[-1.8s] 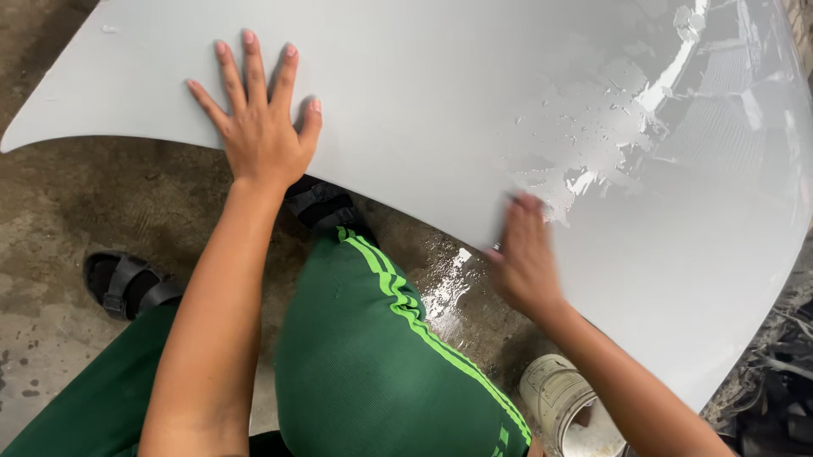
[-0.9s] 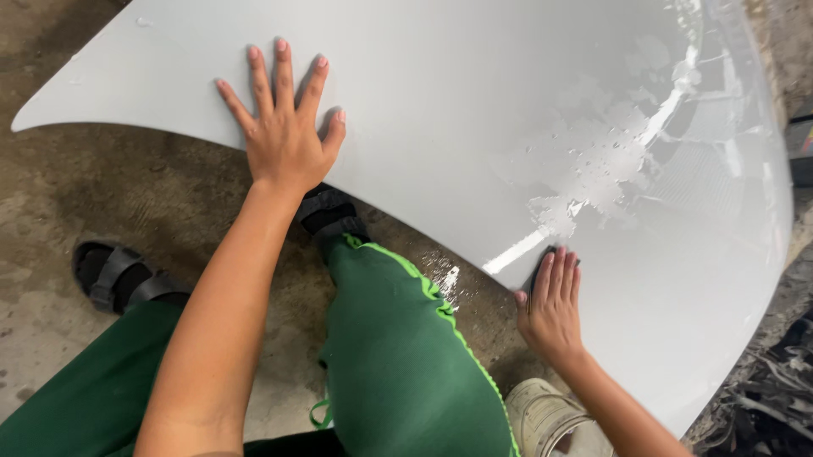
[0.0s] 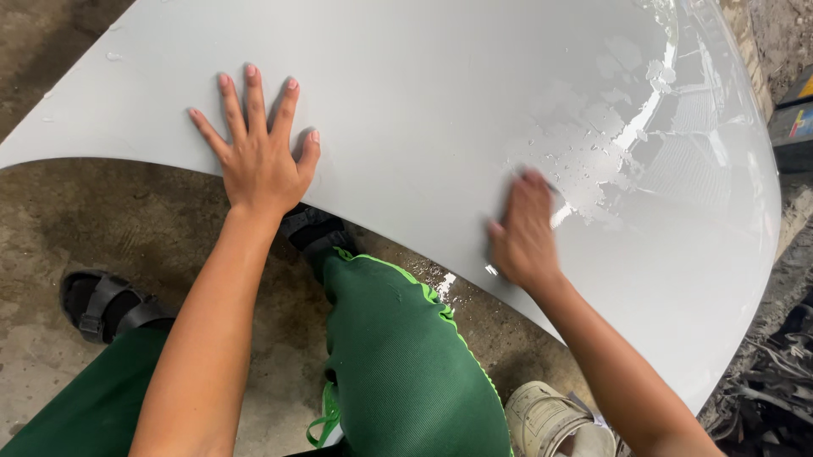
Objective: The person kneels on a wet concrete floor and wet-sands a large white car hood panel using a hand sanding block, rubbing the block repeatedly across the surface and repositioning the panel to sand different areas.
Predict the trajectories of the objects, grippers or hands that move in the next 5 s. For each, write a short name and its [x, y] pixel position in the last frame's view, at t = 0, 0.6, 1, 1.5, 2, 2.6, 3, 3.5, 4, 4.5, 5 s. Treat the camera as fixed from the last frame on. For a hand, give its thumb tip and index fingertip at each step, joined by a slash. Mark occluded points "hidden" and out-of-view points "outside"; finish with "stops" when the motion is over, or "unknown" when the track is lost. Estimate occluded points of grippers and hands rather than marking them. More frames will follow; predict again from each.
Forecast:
small black sanding block: [530, 197] [627, 241] [420, 94] [628, 214] [515, 142] [385, 47] [492, 153] [380, 72] [433, 175] [177, 22] [453, 207]
left hand: [308, 137]/[291, 85] [311, 134]/[293, 86] [308, 135]/[289, 85] [308, 134]/[290, 86] [309, 132]/[290, 81] [316, 134]/[273, 79] [316, 126]/[280, 72] [255, 104]/[220, 61] [71, 69]/[88, 130] [81, 68]/[115, 115] [84, 62]/[116, 111]
right hand: [488, 222]/[517, 175] [594, 250]/[623, 213] [390, 130]/[411, 78] [597, 231]/[629, 195] [475, 166]/[501, 116] [348, 79]/[370, 21] [460, 185]/[481, 136] [345, 104]/[361, 43] [402, 196]/[418, 144] [145, 59]/outside [432, 241]/[446, 185]

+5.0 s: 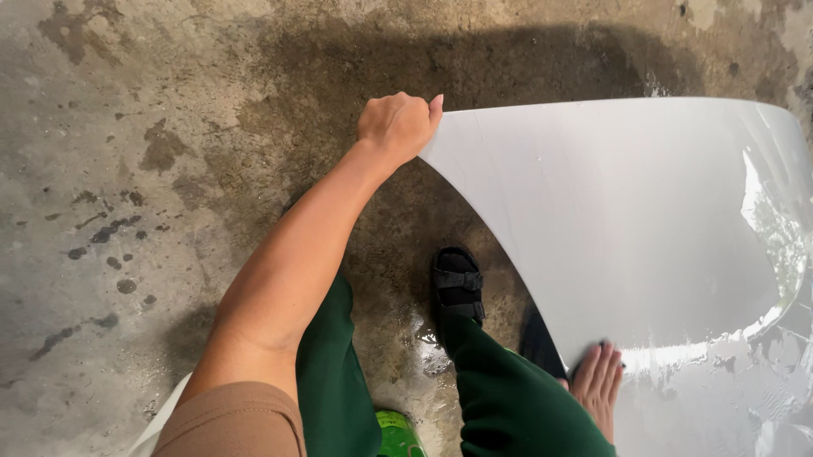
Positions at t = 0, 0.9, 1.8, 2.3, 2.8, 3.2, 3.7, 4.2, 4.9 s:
small black sanding block: [597, 368] [578, 343] [552, 278] [496, 212] [433, 139] [541, 281] [423, 135] [569, 300] [609, 374]
left hand: [439, 100]/[414, 131] [439, 100]/[416, 129] [381, 67]/[417, 99] [362, 71]/[391, 83] [366, 71]/[397, 74] [365, 74]/[388, 74] [366, 74]/[395, 75] [370, 77]/[397, 78] [426, 92]/[412, 126]
right hand: [559, 379]/[600, 347] [534, 356]/[573, 320] [518, 301]/[540, 255] [464, 246]/[477, 191] [403, 180]/[413, 124] [504, 304]/[525, 252] [402, 175]/[406, 124] [550, 334]/[548, 283] [579, 375]/[600, 347]

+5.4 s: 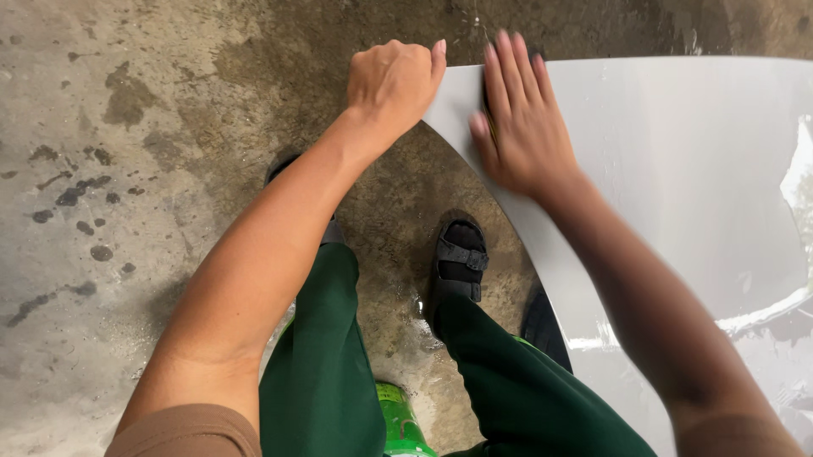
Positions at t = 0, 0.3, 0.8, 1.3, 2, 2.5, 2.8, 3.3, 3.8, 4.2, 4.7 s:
small black sanding block: [516, 86] [605, 379] [507, 102] [562, 241] [554, 239] [533, 211] [597, 354] [577, 148] [604, 223] [598, 219] [618, 153]
left hand: [444, 44]/[418, 82] [445, 43]/[415, 87] [437, 43]/[411, 82] [439, 46]/[411, 90] [421, 36]/[416, 90] [426, 24]/[423, 90] [490, 58]/[463, 80] [492, 52]/[454, 84] [491, 54]/[452, 91] [496, 53]/[456, 88] [498, 55]/[458, 91]
right hand: [481, 122]/[499, 62] [577, 377]/[593, 353] [478, 154]/[491, 95] [527, 278]/[542, 223] [516, 279]/[527, 220] [499, 252]/[514, 196] [559, 357]/[590, 326] [539, 189]/[564, 134] [568, 251]/[591, 201] [562, 250]/[585, 199] [581, 179]/[608, 125]

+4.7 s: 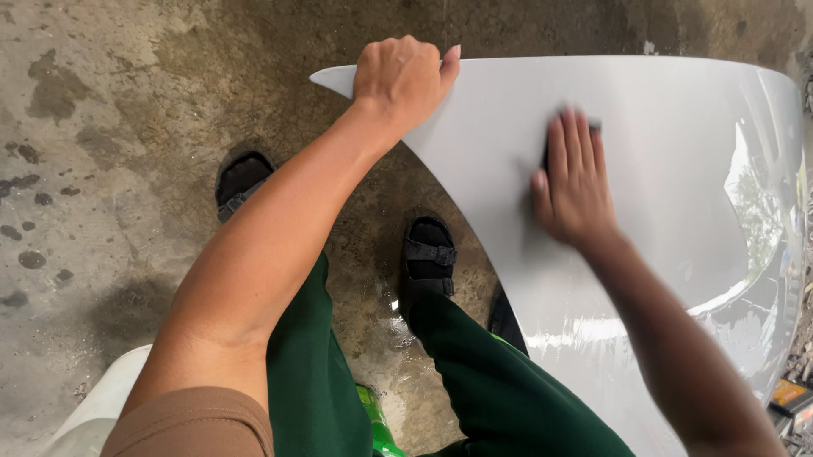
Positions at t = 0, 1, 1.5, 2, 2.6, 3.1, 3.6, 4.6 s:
small black sanding block: [574, 149] [490, 106] [560, 324] [512, 233] [565, 180] [559, 456] [570, 238] [583, 246]
left hand: [456, 49]/[418, 86] [459, 39]/[425, 70] [459, 43]/[426, 79] [445, 41]/[408, 58] [503, 53]/[480, 41] [489, 34]/[473, 33] [493, 28]/[480, 31] [509, 37]/[495, 37]
right hand: [540, 174]/[564, 121] [458, 153]/[483, 101] [521, 333]/[549, 299] [478, 271]/[505, 223] [521, 200]/[562, 166] [518, 444]/[561, 424] [527, 257]/[569, 232] [541, 265]/[580, 235]

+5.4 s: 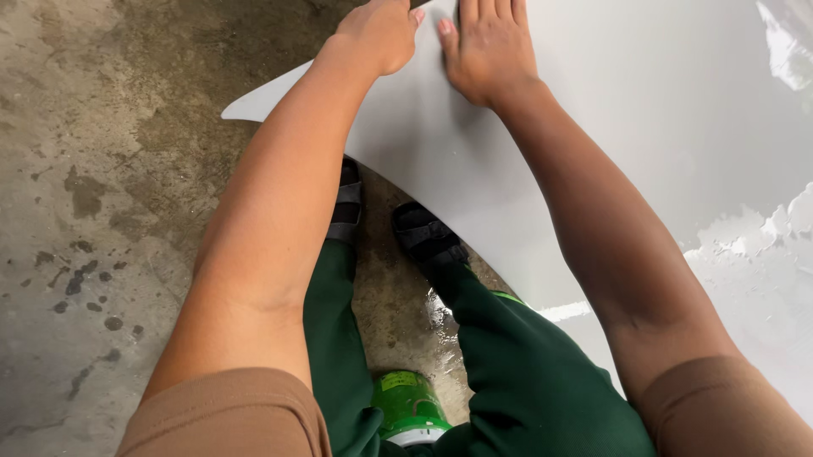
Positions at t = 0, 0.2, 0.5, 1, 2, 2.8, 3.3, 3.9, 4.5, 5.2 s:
small black sanding block: [493, 10] [570, 165] [648, 355] [458, 4] outside [593, 112] [661, 220] [555, 18] [724, 289] [717, 338]
left hand: [421, 10]/[407, 14] outside/[403, 10] outside/[384, 10] outside/[382, 7] outside/[412, 8] outside/[398, 5] outside/[391, 3] outside/[382, 3] outside outside/[379, 0]
right hand: [451, 37]/[474, 7] [533, 202]/[563, 154] [607, 358]/[637, 327] [433, 57]/outside [476, 34]/outside [537, 139]/[581, 94] [606, 229]/[660, 195] [503, 39]/outside [672, 282]/[735, 263] [662, 327]/[721, 308]

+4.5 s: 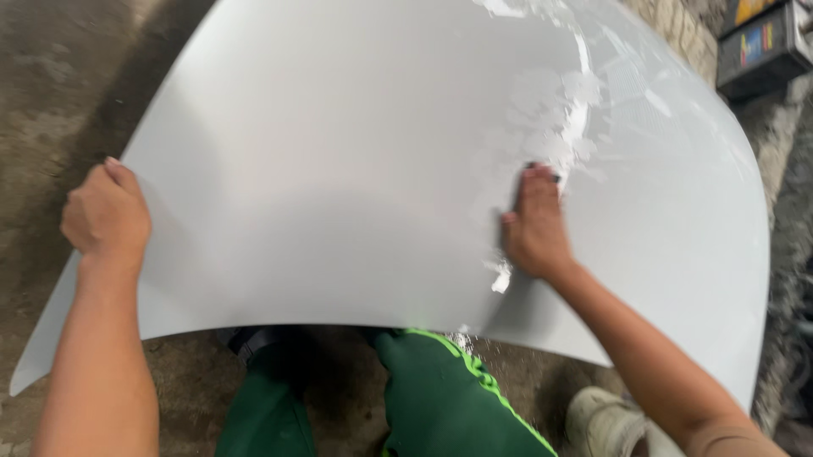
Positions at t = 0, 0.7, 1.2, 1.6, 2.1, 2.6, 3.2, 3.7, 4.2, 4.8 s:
small black sanding block: [537, 190] [566, 227] [304, 132] [581, 259] [248, 147] [605, 215] [245, 91] [540, 199] [283, 46] [336, 93]
left hand: [111, 161]/[118, 186] [110, 166]/[118, 188] [107, 165]/[111, 188] [109, 162]/[116, 183] [124, 157]/[128, 177] [142, 151]/[153, 174] [143, 147]/[153, 172] [146, 152]/[156, 178] stops
right hand: [504, 212]/[528, 167] [529, 247]/[552, 202] [279, 178]/[297, 123] [543, 277]/[565, 232] [227, 199]/[240, 136] [563, 223]/[587, 182] [230, 134]/[236, 79] [508, 217]/[529, 177] [266, 87]/[272, 35] [328, 139]/[318, 83]

